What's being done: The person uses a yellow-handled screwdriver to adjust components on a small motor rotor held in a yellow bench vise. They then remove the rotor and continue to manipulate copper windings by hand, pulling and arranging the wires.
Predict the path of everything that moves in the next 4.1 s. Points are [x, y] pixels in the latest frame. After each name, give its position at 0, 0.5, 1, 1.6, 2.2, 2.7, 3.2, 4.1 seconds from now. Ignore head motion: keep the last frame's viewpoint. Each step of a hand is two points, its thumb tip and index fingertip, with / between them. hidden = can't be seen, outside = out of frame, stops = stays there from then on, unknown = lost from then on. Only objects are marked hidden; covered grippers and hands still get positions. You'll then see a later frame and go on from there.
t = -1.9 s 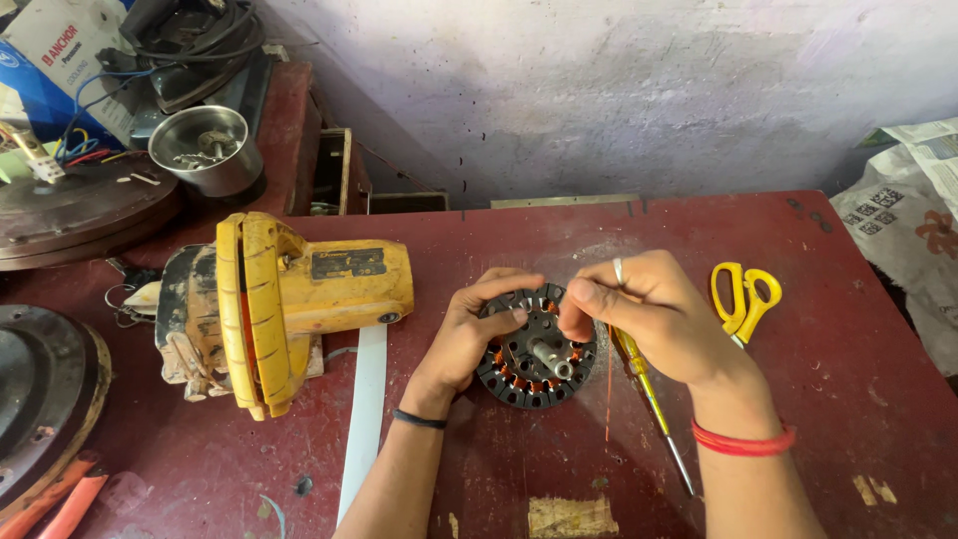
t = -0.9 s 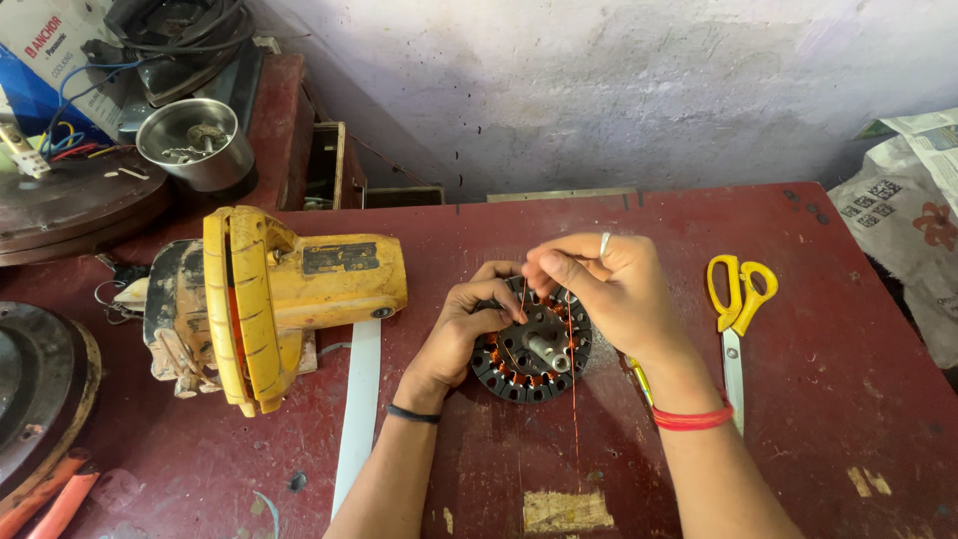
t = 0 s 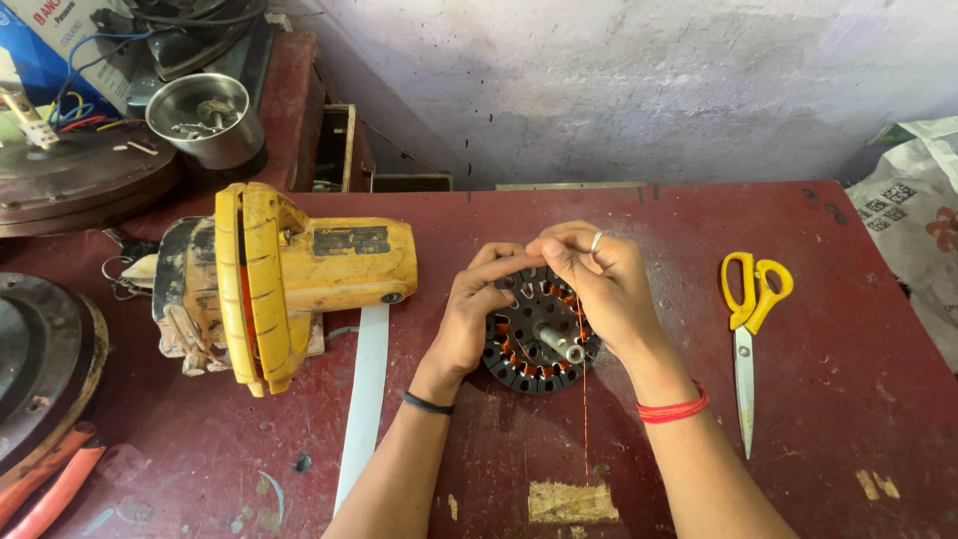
thin copper wire strand: [584, 374] [581, 377] [583, 378] [583, 387] [576, 385] [571, 391] [573, 390] [579, 400]
left hand: [505, 297]/[543, 264] [505, 296]/[539, 268] [512, 262]/[526, 262] [521, 277]/[524, 278] [515, 266]/[523, 284] [530, 291]/[531, 291] [526, 279]/[533, 288] [530, 287]/[532, 289]
right hand: [550, 245]/[534, 250] [551, 246]/[542, 244] [559, 256]/[556, 248] [557, 267]/[556, 262] [561, 265]/[560, 258] [562, 269]/[557, 263] [564, 273]/[560, 264] [550, 295]/[548, 279]

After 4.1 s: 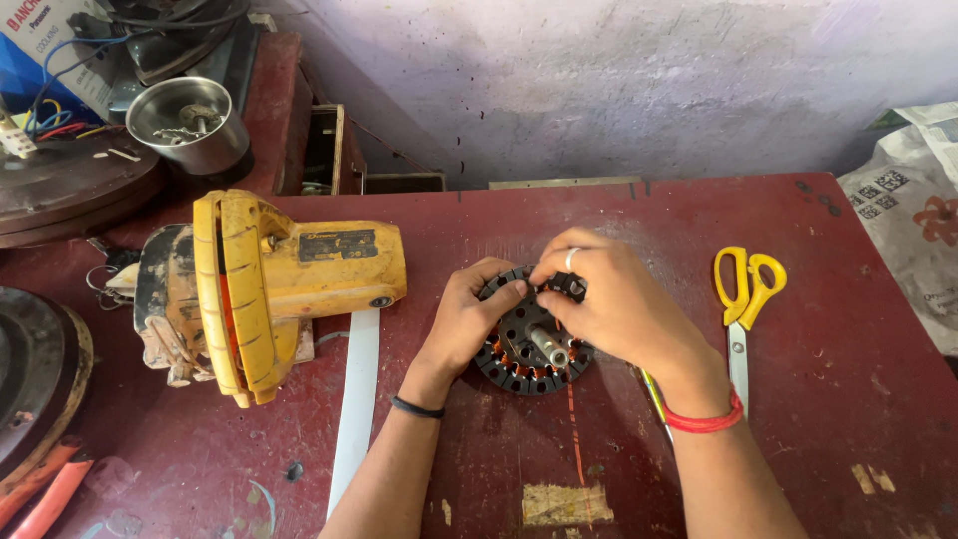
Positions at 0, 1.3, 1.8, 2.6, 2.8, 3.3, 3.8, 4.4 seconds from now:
left hand: [522, 287]/[524, 289] [497, 257]/[520, 275] [497, 246]/[508, 286] [520, 289]/[527, 264] [515, 287]/[527, 266] [524, 286]/[528, 266] [526, 291]/[529, 268] [527, 294]/[531, 271]
right hand: [542, 295]/[540, 279] [559, 290]/[549, 280] [556, 314]/[552, 305] [472, 448]/[494, 445] outside/[442, 538] outside [563, 390]/[563, 366] outside

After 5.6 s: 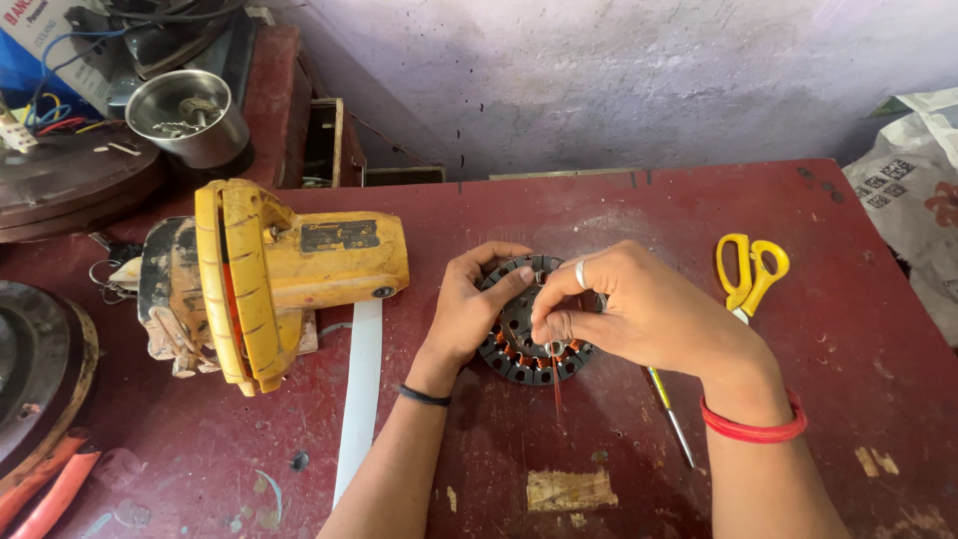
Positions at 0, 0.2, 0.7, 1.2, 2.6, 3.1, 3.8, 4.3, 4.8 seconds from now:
black motor stator with copper windings: [537, 320] [538, 322] [538, 323] [541, 314] [549, 339] [555, 339] [541, 327] stops
thin copper wire strand: [557, 382] [553, 382] [553, 390] hidden [614, 402] [484, 495] [465, 435] [546, 364] [550, 392]
left hand: [529, 272]/[533, 258] [528, 273]/[531, 259] [526, 274]/[532, 261] [532, 284]/[534, 265] [542, 287]/[543, 273] [549, 316]/[556, 275] [535, 287]/[536, 252] [545, 296]/[542, 257] [516, 276]/[533, 232]
right hand: [543, 329]/[539, 325] [545, 333]/[541, 327] [540, 329]/[534, 310] [509, 482]/[529, 452] [606, 294]/[613, 277] [581, 322]/[566, 296] [534, 324]/[530, 319] [534, 256]/[534, 249] [544, 231]/[547, 229]

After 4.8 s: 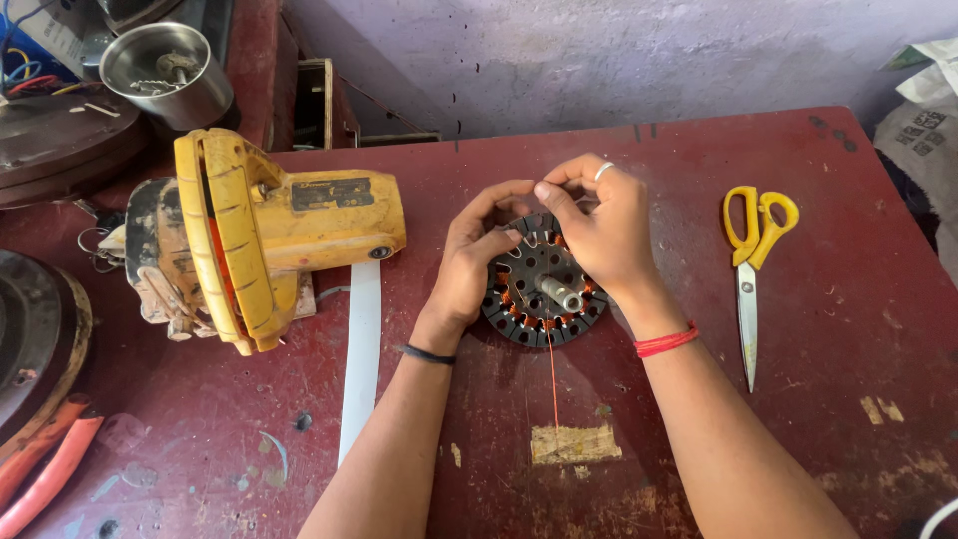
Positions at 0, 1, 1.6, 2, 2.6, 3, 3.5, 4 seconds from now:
thin copper wire strand: [551, 352] [551, 357] [551, 353] [524, 360] [525, 377] [564, 354] [550, 364] [570, 343]
left hand: [515, 236]/[531, 190] [504, 221]/[534, 216] [523, 227]/[536, 223] [492, 206]/[533, 227] [505, 215]/[527, 241] [535, 247]/[534, 252] [535, 248]/[525, 202] [521, 230]/[532, 232]
right hand: [543, 189]/[546, 186] [561, 204]/[560, 200] [561, 218]/[561, 208] [558, 233]/[555, 224] [556, 263]/[547, 250] [572, 263]/[569, 251] [574, 292]/[567, 278] [563, 240]/[548, 226]

